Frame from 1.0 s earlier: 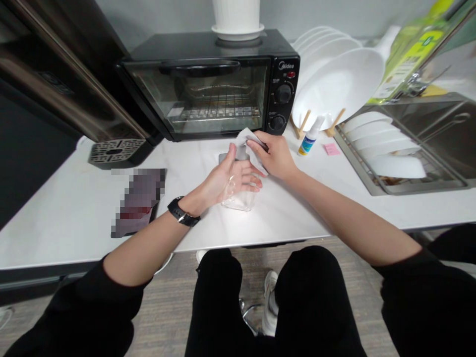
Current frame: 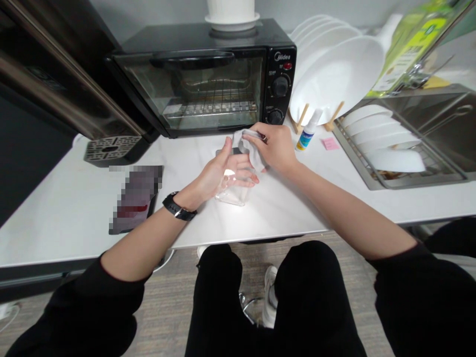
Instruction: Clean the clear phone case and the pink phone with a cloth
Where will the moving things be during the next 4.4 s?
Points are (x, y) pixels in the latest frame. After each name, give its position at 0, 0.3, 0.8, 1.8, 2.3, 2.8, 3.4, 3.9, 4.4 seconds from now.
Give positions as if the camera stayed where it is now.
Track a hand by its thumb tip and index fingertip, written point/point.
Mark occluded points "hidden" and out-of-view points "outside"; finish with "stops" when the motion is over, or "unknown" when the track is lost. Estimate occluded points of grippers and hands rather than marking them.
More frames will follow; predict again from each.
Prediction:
left hand: (233, 133)/(261, 164) (232, 133)/(260, 159) (230, 136)/(261, 164) (226, 137)/(260, 158) (229, 138)/(258, 165) (239, 145)/(265, 169) (238, 144)/(264, 170) (237, 144)/(263, 170) (233, 142)/(262, 162)
right hand: (244, 134)/(247, 141) (242, 136)/(247, 144) (241, 137)/(251, 145) (244, 141)/(239, 139) (245, 143)/(246, 149) (244, 144)/(251, 148) (243, 143)/(253, 151) (241, 144)/(251, 153) (242, 143)/(243, 149)

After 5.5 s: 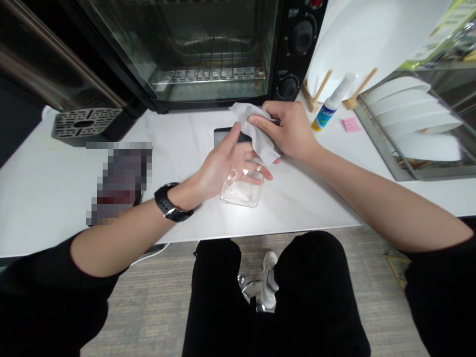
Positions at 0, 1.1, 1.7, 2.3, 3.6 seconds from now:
left hand: (244, 119)/(275, 150) (243, 118)/(276, 151) (246, 116)/(278, 154) (233, 111)/(272, 153) (240, 114)/(276, 152)
right hand: (247, 118)/(256, 132) (249, 114)/(266, 131) (251, 115)/(250, 121) (249, 114)/(264, 130) (248, 115)/(258, 129)

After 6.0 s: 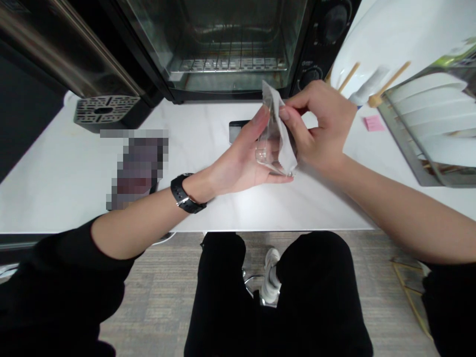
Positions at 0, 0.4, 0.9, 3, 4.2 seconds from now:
clear phone case: (272, 148) (275, 150) (275, 150) hidden (255, 128)
light gray cleaning cloth: (280, 127) (282, 131) (281, 134) (276, 140) (277, 120)
right hand: (281, 115)/(278, 120) (282, 112)/(272, 125) (284, 109)/(276, 129) (270, 117)/(260, 120) (279, 102)/(267, 105)

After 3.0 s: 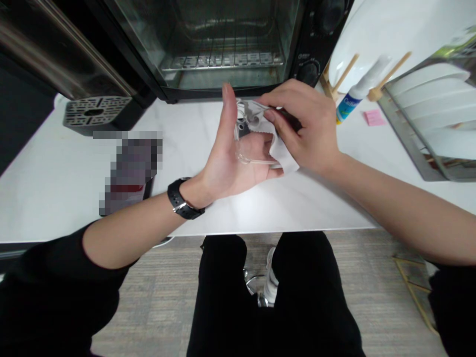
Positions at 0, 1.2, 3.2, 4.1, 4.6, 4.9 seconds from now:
clear phone case: hidden (251, 124) (270, 129) (263, 111) (258, 99) (252, 93)
light gray cleaning cloth: (274, 137) (274, 115) (278, 116) (275, 111) (277, 106) (251, 136)
right hand: (267, 112)/(256, 116) (276, 96)/(263, 100) (274, 92)/(278, 110) (265, 105)/(280, 126) (266, 97)/(285, 117) (253, 136)/(258, 145)

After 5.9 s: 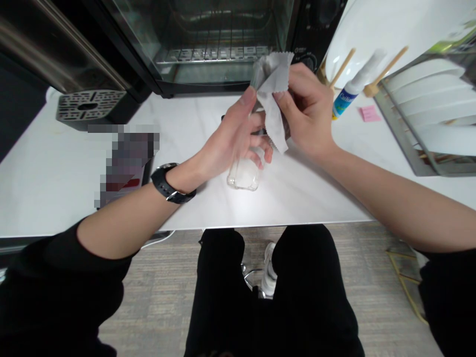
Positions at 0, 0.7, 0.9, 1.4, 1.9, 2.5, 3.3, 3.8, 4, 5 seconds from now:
clear phone case: (250, 137) (253, 145) (247, 149) (250, 147) (253, 147) (250, 145) (250, 144) (248, 146) (253, 144) (257, 146)
light gray cleaning cloth: (273, 94) (250, 91) (268, 99) (267, 100) (265, 99) (266, 94) (269, 99) (271, 101) (267, 102) (263, 103)
left hand: (263, 76)/(280, 138) (266, 95)/(274, 145) (265, 97)/(280, 149) (265, 97)/(274, 146) (266, 99)/(278, 142) (264, 96)/(282, 140) (258, 98)/(278, 141) (260, 95)/(281, 142) (258, 99)/(277, 139) (263, 98)/(282, 138)
right hand: (274, 87)/(267, 102) (266, 96)/(270, 107) (265, 92)/(282, 112) (262, 99)/(274, 111) (260, 99)/(276, 110) (264, 100)/(277, 107) unknown

